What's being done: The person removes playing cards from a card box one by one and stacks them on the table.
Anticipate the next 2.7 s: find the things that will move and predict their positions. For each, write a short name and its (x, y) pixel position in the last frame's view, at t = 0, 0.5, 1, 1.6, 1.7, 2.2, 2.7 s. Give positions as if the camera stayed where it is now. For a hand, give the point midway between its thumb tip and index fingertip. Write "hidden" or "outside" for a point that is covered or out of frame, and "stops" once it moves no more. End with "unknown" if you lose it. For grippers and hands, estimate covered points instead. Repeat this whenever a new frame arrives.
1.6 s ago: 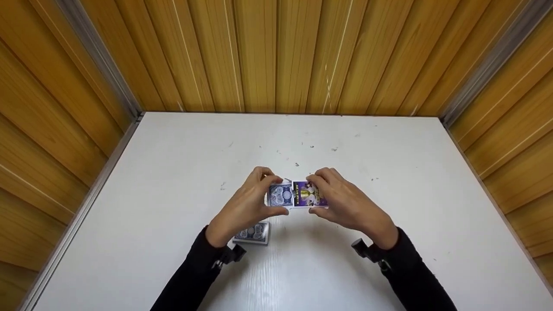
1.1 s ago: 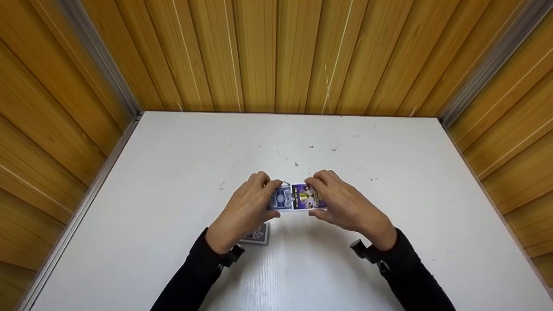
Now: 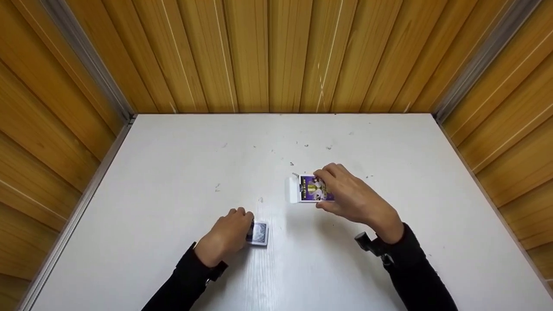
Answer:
left hand: (250, 233) (248, 231) (255, 234) (255, 236) (255, 236) (266, 216) (286, 196)

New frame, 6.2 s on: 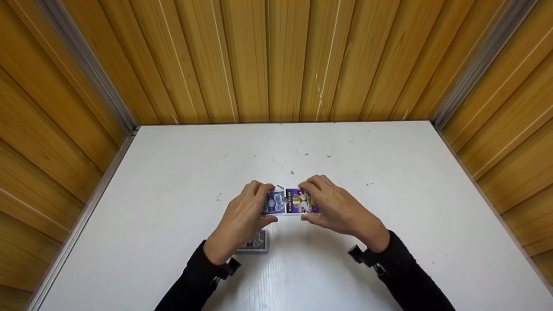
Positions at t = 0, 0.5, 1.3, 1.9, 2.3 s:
purple card box: (301, 200) (309, 192) (315, 188) stops
blue-backed playing card: (275, 202) (254, 207) (259, 236) (262, 240) (263, 240)
left hand: (280, 207) (259, 211) (257, 236) (257, 243) (258, 241)
right hand: (305, 206) (314, 197) (321, 194) stops

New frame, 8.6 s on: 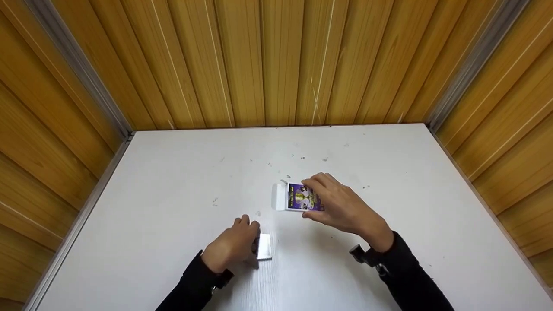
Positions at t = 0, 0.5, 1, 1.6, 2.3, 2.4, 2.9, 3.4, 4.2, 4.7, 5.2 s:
purple card box: (303, 197) (298, 202) (284, 214) (282, 217) (290, 206) (292, 204) (290, 207) (296, 202) (305, 191) stops
blue-backed playing card: hidden hidden hidden hidden (262, 208) (263, 206) (263, 209) (259, 206) (261, 231) (263, 244) (262, 245)
left hand: (259, 251) (264, 214) (268, 217) (267, 218) (261, 203) (263, 202) (270, 209) (262, 209) (261, 235) (257, 245) (256, 246)
right hand: (307, 203) (302, 208) (289, 218) (284, 220) (293, 211) (295, 210) (294, 212) (300, 207) (311, 197) stops

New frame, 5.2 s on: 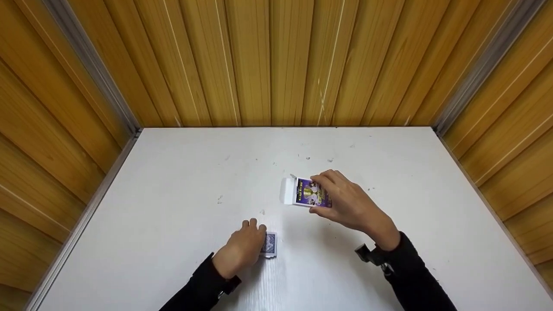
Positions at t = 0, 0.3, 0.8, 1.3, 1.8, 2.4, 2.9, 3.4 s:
purple card box: (310, 193) (310, 193) (309, 194) (309, 195) (308, 195) (303, 201) (295, 208) (293, 211)
left hand: (260, 244) (260, 242) (257, 241) (256, 239) (256, 240) (274, 209) (280, 211) (280, 213)
right hand: (315, 198) (315, 199) (314, 200) (314, 201) (313, 202) (308, 206) (300, 213) (297, 214)

